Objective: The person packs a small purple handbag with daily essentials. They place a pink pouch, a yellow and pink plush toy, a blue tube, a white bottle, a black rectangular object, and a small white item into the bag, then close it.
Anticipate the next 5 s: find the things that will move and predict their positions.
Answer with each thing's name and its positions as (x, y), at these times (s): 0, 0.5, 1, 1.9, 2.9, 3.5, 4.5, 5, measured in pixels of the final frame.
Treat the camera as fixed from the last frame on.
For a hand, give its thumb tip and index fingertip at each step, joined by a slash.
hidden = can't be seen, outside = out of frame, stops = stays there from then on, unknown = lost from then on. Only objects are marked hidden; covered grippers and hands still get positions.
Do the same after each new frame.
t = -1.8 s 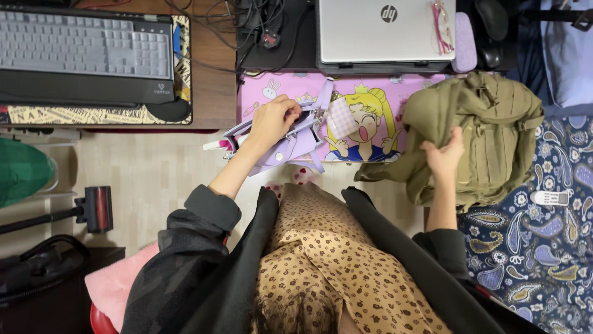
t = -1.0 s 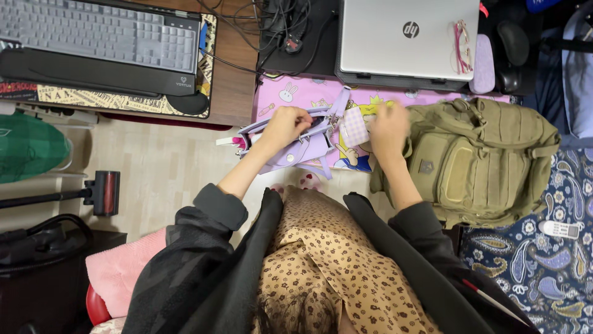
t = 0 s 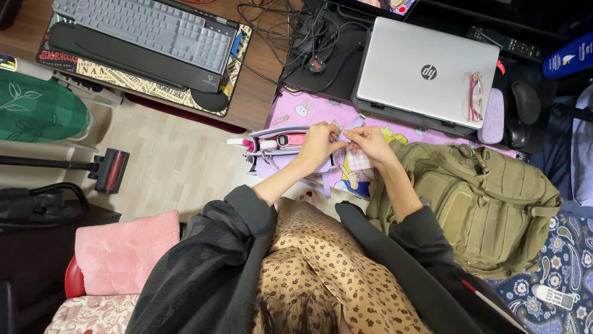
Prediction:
small purple handbag: (293, 148) (292, 149) (291, 151) (299, 152) (296, 154) (306, 150) stops
left hand: (345, 145)/(337, 135) (343, 148)/(337, 135) (342, 139)/(337, 133) (265, 131)/(263, 129) (290, 149)/(285, 140) (295, 167)/(297, 150) (296, 164)/(296, 153) (273, 164)/(269, 159)
right hand: (346, 134)/(345, 140) (345, 138)/(343, 137) (346, 135)/(344, 137) (349, 136)/(350, 135) (306, 182)/(308, 166) (305, 177)/(304, 171) (310, 171)/(309, 166) (310, 173)/(310, 168)

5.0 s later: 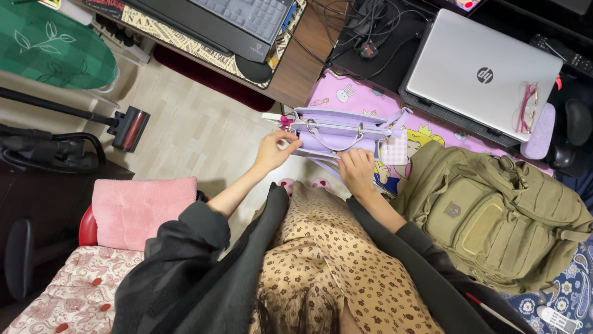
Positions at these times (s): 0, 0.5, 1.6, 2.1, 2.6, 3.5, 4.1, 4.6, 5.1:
small purple handbag: (335, 135) (336, 137) (341, 141) (341, 142) (343, 143) stops
left hand: (301, 146)/(297, 140) (312, 144)/(309, 142) (311, 146)/(307, 144) (312, 152)/(310, 149) (312, 153)/(311, 152) (335, 165)/(333, 153) (335, 165)/(328, 156) (336, 162)/(327, 157) (335, 135)/(340, 116)
right hand: (337, 161)/(339, 155) (339, 160)/(340, 155) (344, 163)/(346, 160) (342, 164)/(345, 163) (343, 163)/(371, 156) (369, 156)/(375, 147) (365, 156)/(375, 155) (361, 159)/(371, 157) (359, 148)/(394, 127)

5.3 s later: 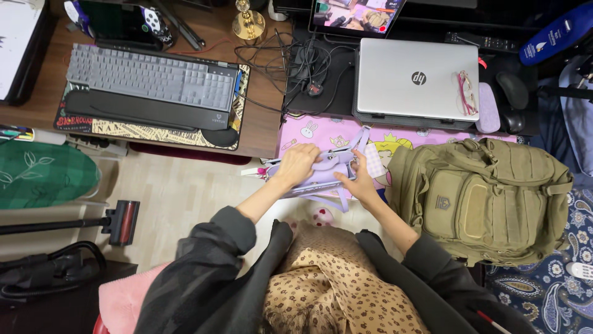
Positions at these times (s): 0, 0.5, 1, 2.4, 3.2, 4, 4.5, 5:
small purple handbag: (317, 173) (321, 172) (334, 160) (356, 159) stops
lilac glasses case: (487, 108) (487, 108) (487, 108) (473, 125) (448, 126) (445, 122) (441, 127) (418, 123)
left hand: (319, 160)/(316, 155) (332, 164)/(331, 149) (380, 153)/(386, 134) (478, 111)/(464, 113) (447, 115)/(436, 118) (445, 118)/(437, 119) (424, 117)/(429, 116) (401, 120)/(408, 113)
right hand: (336, 176)/(353, 151) (347, 176)/(356, 154) (457, 141)/(454, 136) (492, 123)/(494, 102) (462, 125)/(459, 115) (459, 124)/(456, 115) (473, 122)/(449, 123) (453, 99)/(467, 96)

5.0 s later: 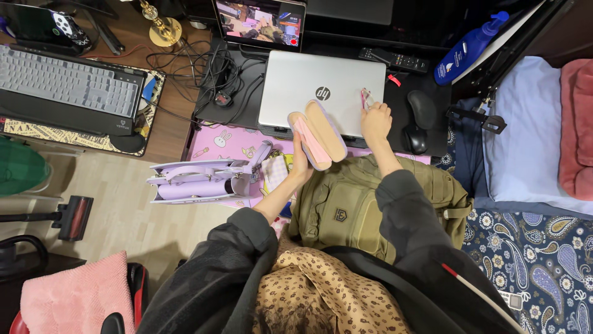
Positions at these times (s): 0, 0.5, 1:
lilac glasses case: (317, 135) (328, 135) (334, 130)
pink eyeglasses: (366, 100) (346, 112) (317, 130)
left hand: (295, 133)/(310, 124) (309, 133)/(324, 124) (310, 138)/(332, 127)
right hand: (362, 110)/(374, 107) (345, 130)/(348, 119) (326, 146)/(330, 123)

